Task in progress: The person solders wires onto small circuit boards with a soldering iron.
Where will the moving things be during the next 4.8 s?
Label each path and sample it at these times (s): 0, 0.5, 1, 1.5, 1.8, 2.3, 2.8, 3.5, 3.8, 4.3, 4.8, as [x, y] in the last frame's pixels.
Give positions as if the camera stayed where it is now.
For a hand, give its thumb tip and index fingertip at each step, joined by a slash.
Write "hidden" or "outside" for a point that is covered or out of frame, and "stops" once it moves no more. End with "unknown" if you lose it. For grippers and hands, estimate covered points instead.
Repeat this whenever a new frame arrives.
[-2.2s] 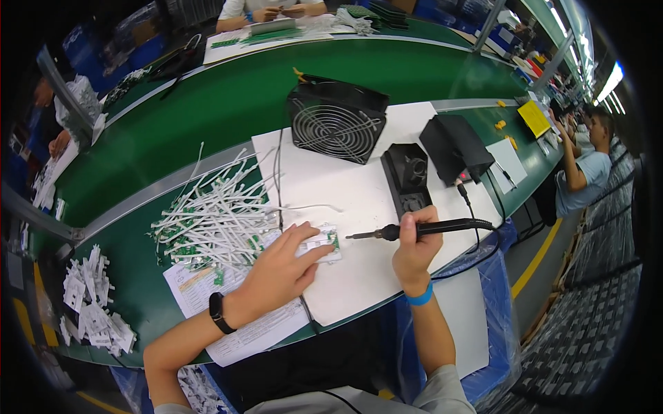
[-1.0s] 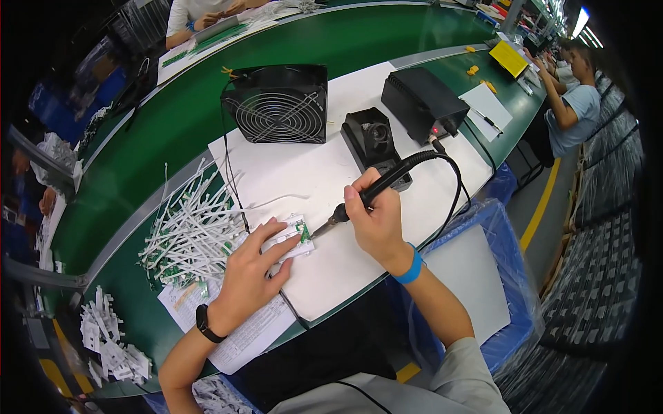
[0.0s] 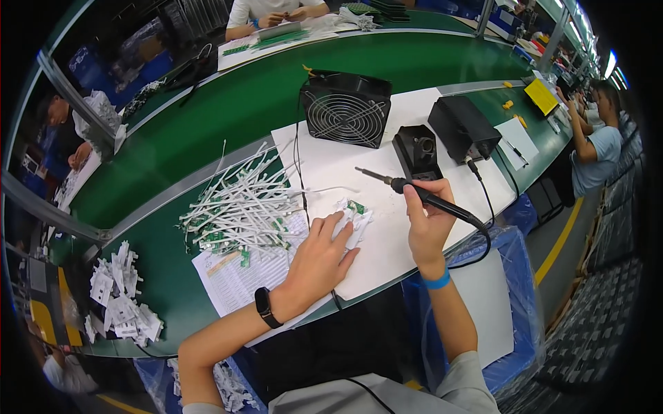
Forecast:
black soldering iron: [420, 194] [401, 229] [391, 224] [392, 218] [408, 223] [405, 222] [401, 224] [403, 230] [453, 227] [436, 149] [428, 146]
white plastic housing with wired circuit board: [350, 220] [340, 220] [338, 220] [339, 219] [340, 219] [339, 218] [338, 219] [340, 218] [341, 218] [339, 218] [331, 229]
right hand: [403, 189]/[413, 185] [396, 211]/[408, 219] [386, 208]/[398, 215] [389, 202]/[401, 211] [409, 205]/[417, 214] [412, 206]/[420, 216] [411, 206]/[419, 216] [410, 215]/[421, 223] [466, 208]/[469, 220] [427, 143]/[435, 145] [422, 150]/[436, 141]

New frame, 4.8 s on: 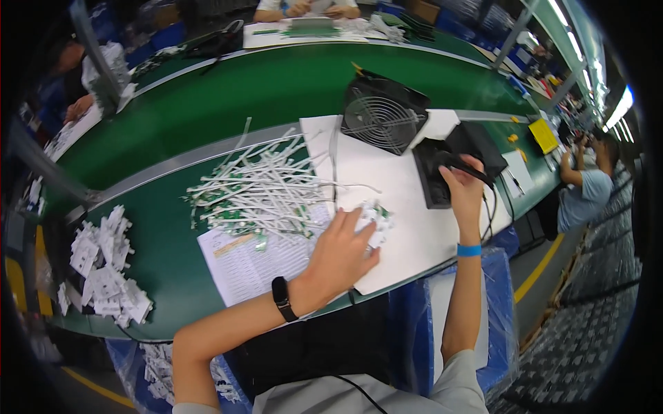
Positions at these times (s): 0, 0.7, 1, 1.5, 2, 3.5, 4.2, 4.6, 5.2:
black soldering iron: [456, 162] [458, 166] [458, 166] [458, 166] [458, 166] [458, 166] [458, 166] [458, 166] [487, 175]
white plastic housing with wired circuit board: [373, 221] [168, 105] [105, 141] stops
white plastic housing: hidden [106, 220] [103, 225] [99, 234] [84, 237] [184, 293] [219, 217] [333, 183] [389, 228]
small green circuit board with white wire: hidden hidden hidden [187, 182] [188, 120] [205, 257] [241, 191] [334, 172] [391, 220]
left hand: [375, 249]/[373, 225] [201, 119]/[173, 99] [162, 159]/[147, 153] [130, 251]/[106, 205] [95, 216]/[110, 195] [188, 229]/[218, 267] [255, 202]/[248, 198] [342, 185]/[329, 167] [390, 225]/[385, 203]
right hand: [444, 166]/[456, 160] [289, 233]/[293, 218] [208, 198]/[208, 189] [187, 184]/[193, 178] [185, 130]/[192, 126] [215, 272]/[224, 257] [286, 224]/[284, 219] [352, 226]/[356, 217] [481, 165]/[481, 168]

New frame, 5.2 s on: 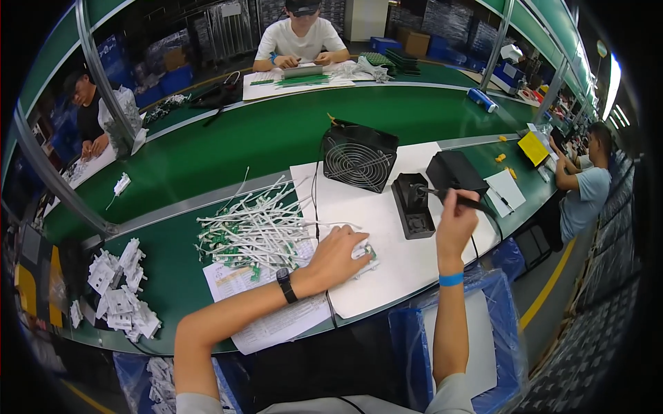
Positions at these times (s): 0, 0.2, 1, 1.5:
black soldering iron: [456, 199] [456, 211] [412, 246] [407, 246]
white plastic housing: [363, 258] [362, 257] [348, 254] [348, 254]
left hand: [368, 256]/[364, 237] [359, 266]/[366, 242] [336, 277]/[356, 255] [336, 277]/[356, 254]
right hand: [451, 191]/[452, 194] [457, 206]/[457, 202] [406, 237]/[410, 241] [399, 238]/[406, 242]

